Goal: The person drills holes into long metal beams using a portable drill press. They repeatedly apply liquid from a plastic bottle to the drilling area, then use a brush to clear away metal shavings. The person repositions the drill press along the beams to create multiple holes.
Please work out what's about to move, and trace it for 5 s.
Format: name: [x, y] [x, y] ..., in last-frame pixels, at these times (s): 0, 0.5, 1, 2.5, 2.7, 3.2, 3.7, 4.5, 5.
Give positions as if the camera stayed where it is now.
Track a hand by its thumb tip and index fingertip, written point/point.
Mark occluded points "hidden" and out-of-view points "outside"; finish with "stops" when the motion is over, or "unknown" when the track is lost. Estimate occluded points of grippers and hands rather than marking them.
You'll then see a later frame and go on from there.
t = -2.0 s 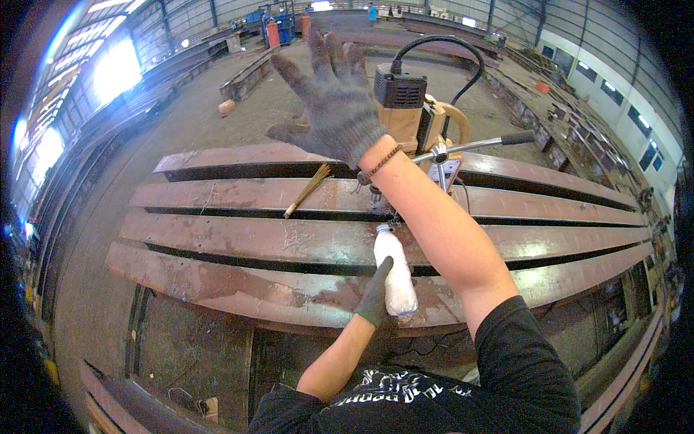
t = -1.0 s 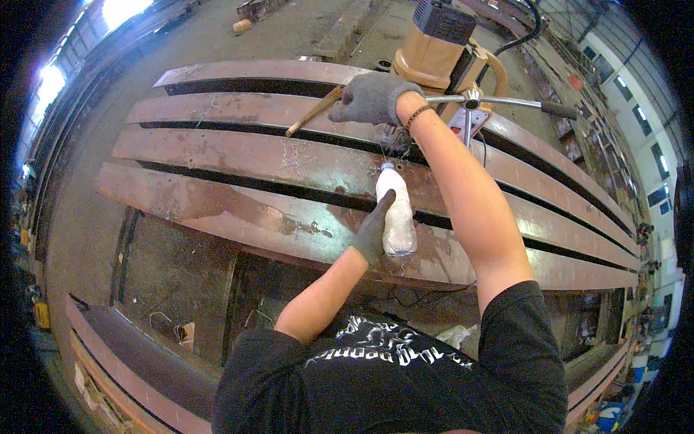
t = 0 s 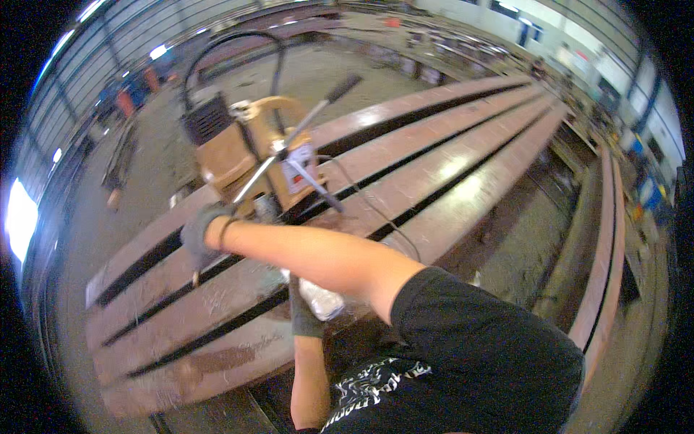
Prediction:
plastic bottle of white liquid: [317, 295] [318, 286] [314, 281] [312, 281] [311, 281] [289, 290] [320, 289] [327, 293] [327, 293]
brown stick brush: [197, 275] [197, 275] [197, 275] [197, 275] [197, 275] [197, 275] [197, 275] [197, 275] [204, 243]
left hand: [287, 278]/[308, 267] [299, 272]/[320, 262] [306, 266]/[324, 260] [304, 265]/[321, 259] [303, 265]/[320, 260] [306, 286]/[287, 278] [346, 294]/[304, 279] [227, 281]/[213, 279] [207, 260]/[203, 263]
right hand: [198, 272]/[201, 248] [204, 262]/[208, 243] [205, 263]/[214, 239] [210, 263]/[218, 241] [209, 266]/[217, 243] [209, 98]/[207, 106] [337, 160]/[335, 154] [307, 176]/[308, 172] [308, 181]/[314, 180]

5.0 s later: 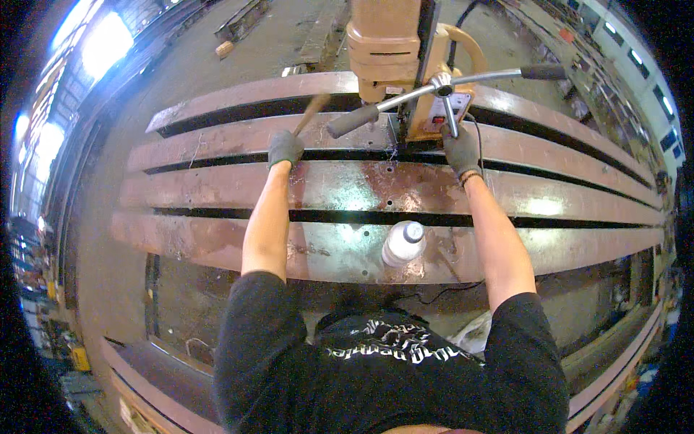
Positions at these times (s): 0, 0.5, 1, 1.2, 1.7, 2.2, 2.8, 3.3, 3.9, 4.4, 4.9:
brown stick brush: [305, 120] [355, 151] [253, 149] [256, 133] [355, 157] [349, 126] [297, 119] [342, 169] [294, 118] [320, 170] [377, 189]
left hand: [296, 137]/[290, 137] [360, 175]/[355, 166] [253, 171]/[251, 169] [265, 146]/[257, 148] [337, 171]/[341, 157] [342, 137]/[343, 133] [292, 129]/[293, 122] [321, 175]/[330, 164] [300, 130]/[299, 124] [309, 183]/[310, 168] [362, 214]/[362, 193]
right hand: [442, 125]/[447, 127] [439, 126]/[442, 129] [432, 127]/[434, 131] [452, 131]/[458, 137] [446, 131]/[449, 136] [447, 130]/[448, 134] [449, 134]/[451, 139] [439, 126]/[442, 132] [448, 130]/[452, 134] [445, 127]/[448, 130] [442, 128]/[445, 129]

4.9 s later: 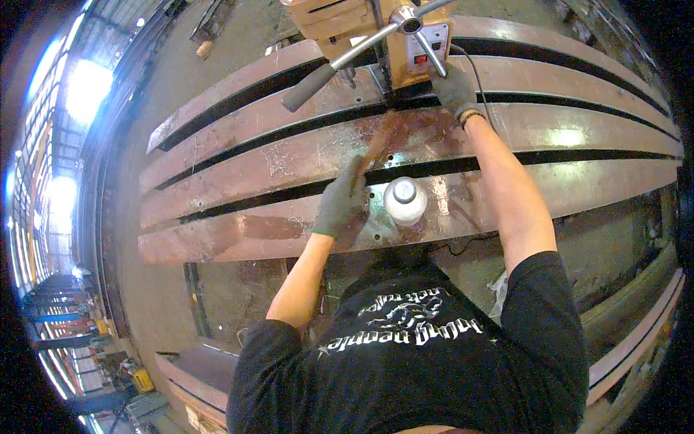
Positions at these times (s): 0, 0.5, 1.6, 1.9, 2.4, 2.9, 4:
brown stick brush: [374, 146] [201, 255] [324, 152] [285, 141] [243, 118] [243, 115] hidden
yellow portable magnetic drill press: [374, 27] [380, 39] [381, 35] [384, 33] [390, 27] [425, 21] [368, 4]
left hand: [364, 176]/[360, 154] [216, 246]/[208, 239] [314, 173]/[309, 164] [293, 157]/[282, 150] [261, 128]/[252, 121] [259, 127]/[256, 125] outside
right hand: [429, 67]/[435, 68] [423, 67]/[429, 71] [428, 60]/[436, 68] [435, 63]/[441, 67] [443, 63]/[448, 64] [488, 64]/[495, 64] [490, 26]/[498, 17]

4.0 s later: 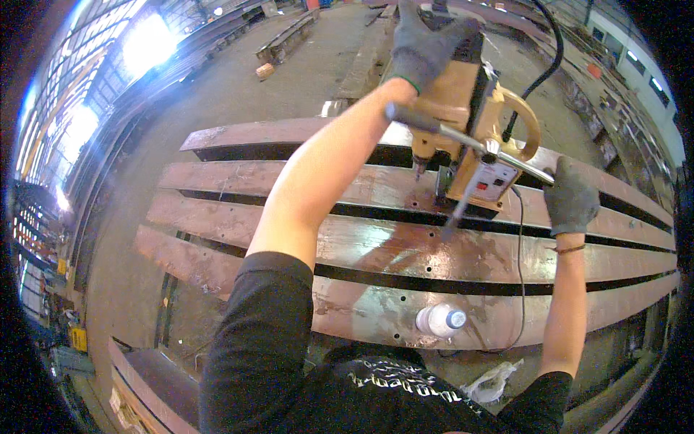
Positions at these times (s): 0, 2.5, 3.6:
yellow portable magnetic drill press: [468, 128] [462, 182] [459, 167]
right hand: [551, 175]/[559, 169] [535, 187]/[535, 171] [535, 172]/[541, 160]

